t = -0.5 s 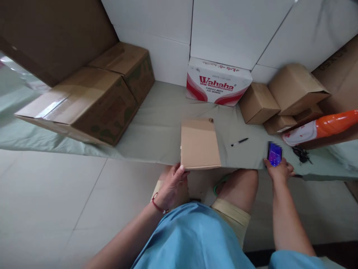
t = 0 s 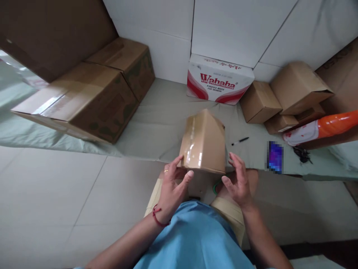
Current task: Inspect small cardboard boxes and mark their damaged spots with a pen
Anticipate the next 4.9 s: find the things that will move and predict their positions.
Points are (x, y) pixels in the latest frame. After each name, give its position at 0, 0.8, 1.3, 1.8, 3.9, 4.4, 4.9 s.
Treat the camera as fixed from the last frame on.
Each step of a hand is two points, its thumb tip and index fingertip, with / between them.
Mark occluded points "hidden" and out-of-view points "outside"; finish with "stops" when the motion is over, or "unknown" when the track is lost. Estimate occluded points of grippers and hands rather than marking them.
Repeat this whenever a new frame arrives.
small taped cardboard box: (204, 142) (220, 147) (218, 139) (153, 93) (152, 75) stops
long cardboard box with punctured corner: (260, 102) (260, 102) (260, 102) (260, 102) (258, 101) (266, 102) (210, 150)
left hand: (190, 172)/(188, 159) (220, 211)/(227, 192) (191, 195)/(196, 191) (159, 174)/(164, 174) (161, 140)/(163, 141) (160, 140)/(163, 143) (162, 144)/(169, 143)
right hand: (223, 175)/(230, 155) (217, 169)/(237, 138) (221, 145)/(221, 113) (159, 100)/(146, 78) (260, 108)/(291, 103) (270, 118)/(289, 110) (235, 150)/(230, 151)

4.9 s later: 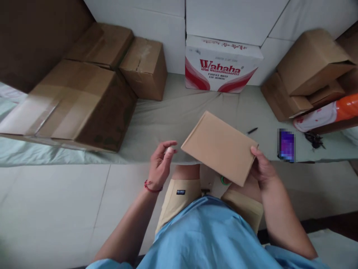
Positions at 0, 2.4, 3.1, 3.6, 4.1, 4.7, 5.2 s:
long cardboard box with punctured corner: (220, 147) (227, 170) (218, 173) (197, 176) (221, 180) (201, 148) (214, 145)
left hand: (169, 148)/(176, 145) (184, 170)/(175, 155) (174, 166)/(180, 152) (165, 170)/(177, 164) (181, 193)/(184, 159) (184, 176)/(168, 140) (203, 167)/(212, 156)
right hand: (248, 146)/(240, 146) (261, 165)/(248, 161) (254, 167)/(251, 150) (235, 181)/(237, 152) unknown

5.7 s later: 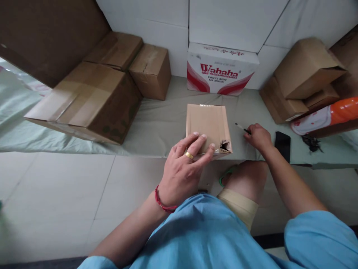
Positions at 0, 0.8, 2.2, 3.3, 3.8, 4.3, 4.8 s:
black smartphone: (282, 146) (282, 146) (282, 146) (282, 146) (284, 145) (283, 153) (287, 166)
pen with black cap: (244, 129) (267, 136) (266, 139) (243, 135) stops
left hand: (200, 157)/(215, 149) (206, 155)/(216, 146) (206, 155)/(216, 148) (207, 153)/(214, 145) (207, 154)/(215, 145) (207, 154)/(215, 145) (214, 151)/(221, 140)
right hand: (247, 133)/(248, 133) (241, 136)/(237, 139) (236, 142)/(235, 149) (256, 141)/(264, 133) (272, 145)/(288, 152) (271, 154)/(290, 157) (235, 171)/(261, 152)

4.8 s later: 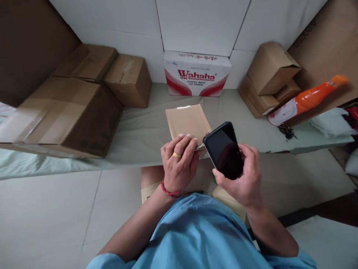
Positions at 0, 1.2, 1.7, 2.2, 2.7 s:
long cardboard box with punctured corner: (187, 128) (191, 132) (192, 131) (169, 129) (116, 112)
black smartphone: (224, 152) (261, 138) stops
left hand: (196, 151)/(199, 140) (185, 166)/(168, 144) (178, 162)/(172, 138) (157, 157)/(153, 139) (108, 139)/(80, 130)
right hand: (215, 166)/(234, 146) (254, 141)/(269, 139) (235, 142)/(239, 132) (180, 156)/(179, 150) (140, 145)/(136, 139)

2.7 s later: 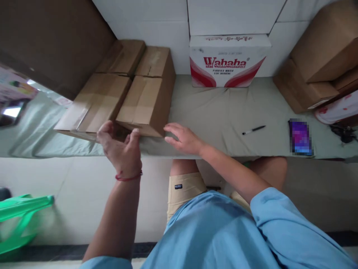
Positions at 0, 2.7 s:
left hand: (138, 130)/(116, 121) (186, 135)/(185, 137)
right hand: (165, 137)/(161, 131) outside

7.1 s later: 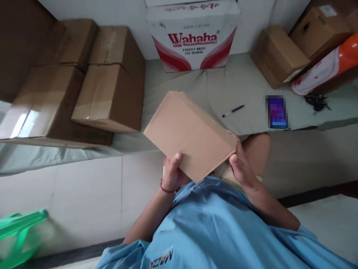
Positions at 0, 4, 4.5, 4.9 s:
cardboard box with loose flap and torn corner: (190, 136) (242, 158) (237, 148) (222, 135)
left hand: (178, 153)/(183, 142) (203, 155)/(199, 151) (198, 147)/(200, 146) (181, 149)/(164, 118)

